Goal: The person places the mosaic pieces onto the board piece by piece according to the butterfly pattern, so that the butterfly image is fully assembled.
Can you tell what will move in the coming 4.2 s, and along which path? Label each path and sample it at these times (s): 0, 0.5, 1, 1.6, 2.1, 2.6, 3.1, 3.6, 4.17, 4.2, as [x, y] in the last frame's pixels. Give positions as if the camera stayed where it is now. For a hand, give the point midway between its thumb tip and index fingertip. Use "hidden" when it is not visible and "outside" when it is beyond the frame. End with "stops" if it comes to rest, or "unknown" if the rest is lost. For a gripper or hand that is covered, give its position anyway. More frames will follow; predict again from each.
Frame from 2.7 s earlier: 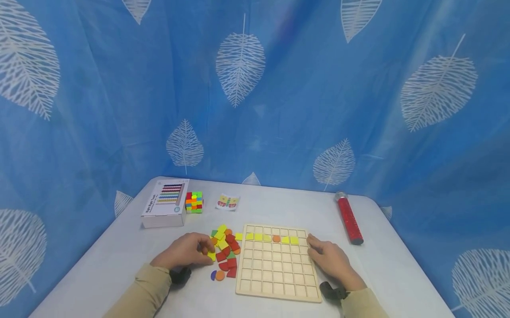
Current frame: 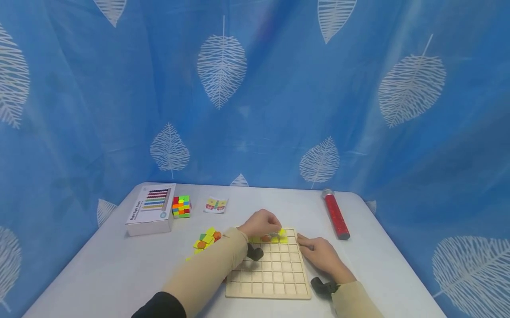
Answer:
yellow square tile: [281, 232] [293, 238] stops
left hand: [281, 231] [294, 237] [294, 236] [290, 236] [235, 219] [205, 234] [209, 240] stops

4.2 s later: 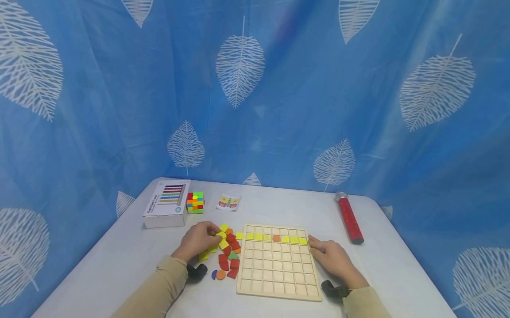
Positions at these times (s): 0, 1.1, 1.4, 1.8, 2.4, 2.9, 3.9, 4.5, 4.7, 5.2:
yellow square tile: [221, 234] [228, 230] [238, 234] [250, 242] stops
orange round tile: [221, 275] [221, 275] [221, 275] [221, 273] [220, 273] [217, 268] stops
left hand: [221, 237] [227, 230] [238, 233] [250, 240] [250, 244] [235, 226] [232, 234] [232, 235] [233, 235] [231, 227]

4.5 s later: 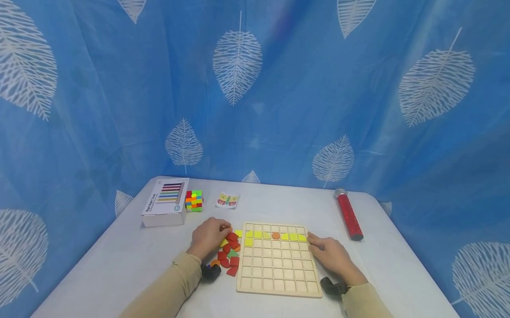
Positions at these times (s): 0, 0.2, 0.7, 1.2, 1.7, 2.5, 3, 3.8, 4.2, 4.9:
orange round tile: [229, 230] [229, 229] [229, 227] [230, 224] [244, 231] [257, 242] stops
left hand: [232, 233] [232, 233] [230, 225] [231, 222] [245, 230] [259, 239] [259, 242] [259, 244] [259, 245] [226, 219]

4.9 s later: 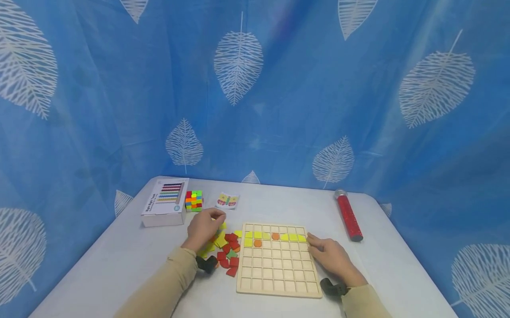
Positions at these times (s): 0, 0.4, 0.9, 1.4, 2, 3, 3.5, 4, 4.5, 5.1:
yellow square tile: [217, 223] [217, 223] [217, 223] [218, 223] [227, 220] [266, 235] [267, 242] stops
left hand: [226, 219] [215, 223] [216, 224] [216, 222] [225, 217] [266, 233] [266, 240] [266, 244] [242, 223] [215, 231]

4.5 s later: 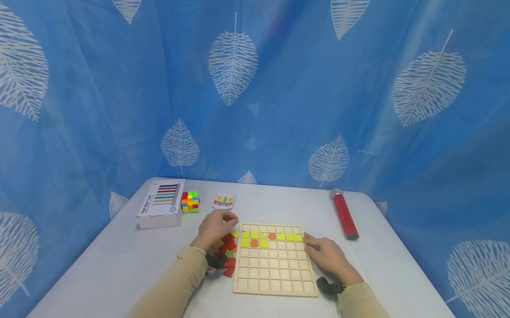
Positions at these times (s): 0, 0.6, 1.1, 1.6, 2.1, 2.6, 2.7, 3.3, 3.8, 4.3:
green square tile: [212, 232] [212, 232] [212, 232] [214, 230] [220, 219] [227, 219] [229, 221] [246, 229] [270, 239] [273, 245]
left hand: [239, 223] [212, 232] [212, 234] [212, 233] [218, 219] [226, 218] [227, 219] [245, 228] [270, 238] [273, 243]

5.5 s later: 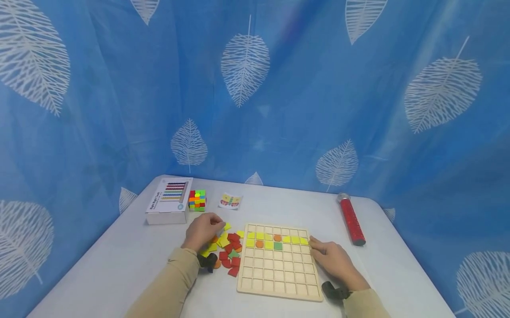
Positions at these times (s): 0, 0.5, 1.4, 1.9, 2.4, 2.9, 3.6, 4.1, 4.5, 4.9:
yellow square tile: [224, 242] [224, 242] [225, 241] [226, 241] [224, 237] [225, 233] [244, 226] [278, 233] [287, 244] [288, 248]
left hand: [224, 226] [222, 235] [224, 246] [225, 246] [223, 241] [224, 234] [243, 224] [276, 233] [287, 241] [286, 245]

